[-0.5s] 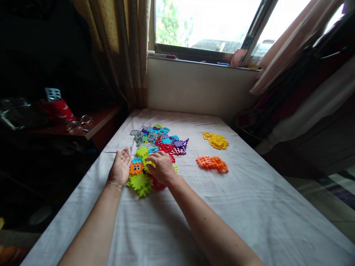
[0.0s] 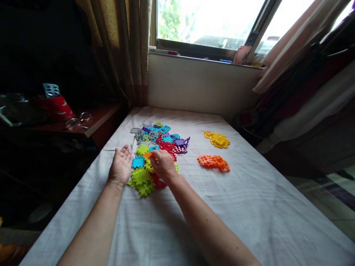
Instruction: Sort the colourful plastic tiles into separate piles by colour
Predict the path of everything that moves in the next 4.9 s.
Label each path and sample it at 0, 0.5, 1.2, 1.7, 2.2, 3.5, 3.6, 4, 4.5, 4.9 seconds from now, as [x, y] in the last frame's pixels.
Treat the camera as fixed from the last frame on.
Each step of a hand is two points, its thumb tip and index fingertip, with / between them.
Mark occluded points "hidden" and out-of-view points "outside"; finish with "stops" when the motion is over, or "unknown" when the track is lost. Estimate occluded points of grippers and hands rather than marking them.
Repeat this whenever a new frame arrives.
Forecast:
pile of orange tiles: [214, 163] [215, 163] [242, 160] [249, 157] [246, 157] stops
red square frame tile: [159, 183] [159, 183] [159, 183] [159, 183] [159, 183] [164, 181] [170, 178] [178, 173] [178, 175] [180, 176]
bunch of lime green tiles: [142, 181] [142, 181] [142, 181] [142, 181] [142, 181] [149, 178] [151, 177] [147, 177] [155, 167] [153, 176]
light blue square tile: [138, 163] [138, 163] [138, 163] [138, 163] [138, 163] hidden hidden [139, 155] [147, 157] [147, 157]
left hand: [117, 148]/[128, 144] [124, 149]/[130, 146] [126, 150]/[130, 147] [127, 151]/[131, 148] [127, 150]/[130, 147] [156, 174]/[152, 159] [155, 169]/[152, 158] [136, 157]/[138, 153] [135, 150]/[138, 147] [121, 149]/[122, 148]
right hand: [152, 157]/[151, 156] [198, 158]/[199, 152] [225, 152]/[227, 148] [232, 147]/[236, 146] [210, 142]/[215, 135] [160, 173]/[157, 159] [167, 169]/[165, 159] [170, 175]/[168, 165] [178, 166]/[175, 161] [185, 169]/[182, 166]

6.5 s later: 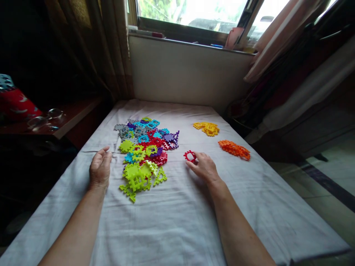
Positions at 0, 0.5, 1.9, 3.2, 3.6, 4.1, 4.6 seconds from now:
bunch of lime green tiles: [139, 177] [139, 177] [139, 177] [126, 185] [125, 187] [119, 187] [118, 187]
left hand: [112, 152]/[110, 148] [112, 152]/[109, 148] [131, 159]/[131, 151] [123, 159]/[125, 157] [142, 182]/[140, 169] [126, 173]/[130, 166] [125, 165]/[126, 157]
right hand: [187, 162]/[190, 156] [168, 158]/[167, 152] [170, 160]/[166, 160] [149, 164]/[149, 162] [161, 159]/[161, 160] [196, 156]/[194, 154] [135, 185]/[134, 167]

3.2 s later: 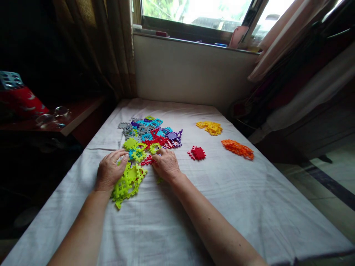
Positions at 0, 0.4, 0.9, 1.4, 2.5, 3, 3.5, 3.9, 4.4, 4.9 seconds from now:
bunch of lime green tiles: [130, 182] [129, 184] [123, 183] [122, 183] [135, 188] [130, 188] [126, 162] [134, 162] [141, 164] [141, 164]
left hand: [128, 156]/[129, 155] [145, 178]/[144, 166] [130, 170]/[134, 163] [130, 162]/[130, 154] [135, 156]/[136, 151] [118, 151]/[122, 149] [107, 149]/[113, 148] [133, 157]/[131, 150] [135, 161]/[136, 161] [136, 161]/[136, 159]
right hand: [153, 162]/[153, 160] [165, 156]/[164, 158] [200, 154]/[197, 152] [139, 181]/[138, 164] [177, 168]/[178, 162] [134, 197]/[136, 171] [128, 165]/[132, 151] [134, 173]/[136, 158] [152, 147]/[148, 144] [163, 142]/[161, 145]

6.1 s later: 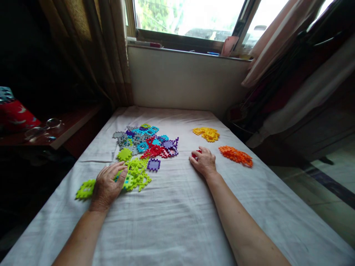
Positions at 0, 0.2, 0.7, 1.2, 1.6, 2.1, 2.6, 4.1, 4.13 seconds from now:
red lattice tile: hidden hidden [164, 153] [166, 156] [187, 150] [195, 155] hidden hidden hidden
right hand: [190, 157]/[191, 154] [178, 156]/[178, 152] [168, 156]/[168, 151] [166, 160]/[166, 153] [184, 155]/[188, 149] [191, 156]/[192, 155] [166, 161]/[165, 161] [150, 157]/[150, 155] [150, 157]/[150, 155]

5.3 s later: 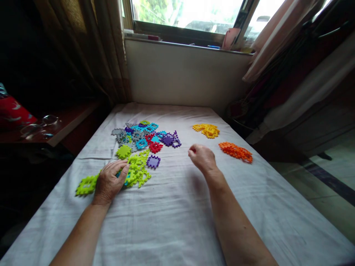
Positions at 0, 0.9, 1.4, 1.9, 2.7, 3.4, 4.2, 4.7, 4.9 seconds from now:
red square tile: [155, 147] [178, 147] [207, 154] hidden hidden hidden hidden hidden hidden
red triangle tile: hidden hidden [156, 146] [156, 146] [168, 149] hidden hidden hidden hidden
red openwork tile: hidden hidden hidden [149, 138] [149, 138] [149, 138] [147, 140] [168, 140] [203, 151]
right hand: [190, 152]/[189, 152] [179, 151]/[181, 146] [211, 152]/[214, 154] [190, 147]/[189, 147] [171, 151]/[171, 150] [205, 157]/[205, 156] [151, 141]/[146, 139] [173, 142]/[173, 140] [204, 148]/[204, 147]

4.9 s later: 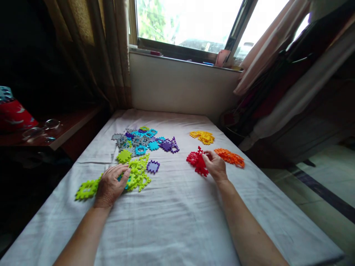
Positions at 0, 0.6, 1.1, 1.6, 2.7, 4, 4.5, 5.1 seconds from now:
pile of red tiles: [197, 162] [197, 162] [197, 162] [193, 156] [177, 133] [180, 136] stops
light blue square tile: hidden hidden hidden hidden hidden [151, 187] [154, 185] [114, 177]
bunch of purple tiles: [169, 146] [167, 145] [159, 152] [162, 153] stops
lime green lattice tile: hidden hidden hidden hidden hidden [157, 179] [181, 167] [191, 168]
left hand: [129, 171]/[129, 171] [129, 172]/[130, 171] [130, 172]/[130, 171] [130, 172]/[130, 171] [129, 172]/[130, 171] [140, 183]/[135, 168] [153, 193]/[151, 180] [114, 180]/[108, 171]
right hand: [201, 154]/[200, 153] [171, 142]/[174, 137] [161, 151]/[165, 144] [187, 162]/[192, 149] [176, 136]/[180, 129] [161, 182]/[161, 172] [179, 172]/[181, 164] [164, 180]/[162, 173]

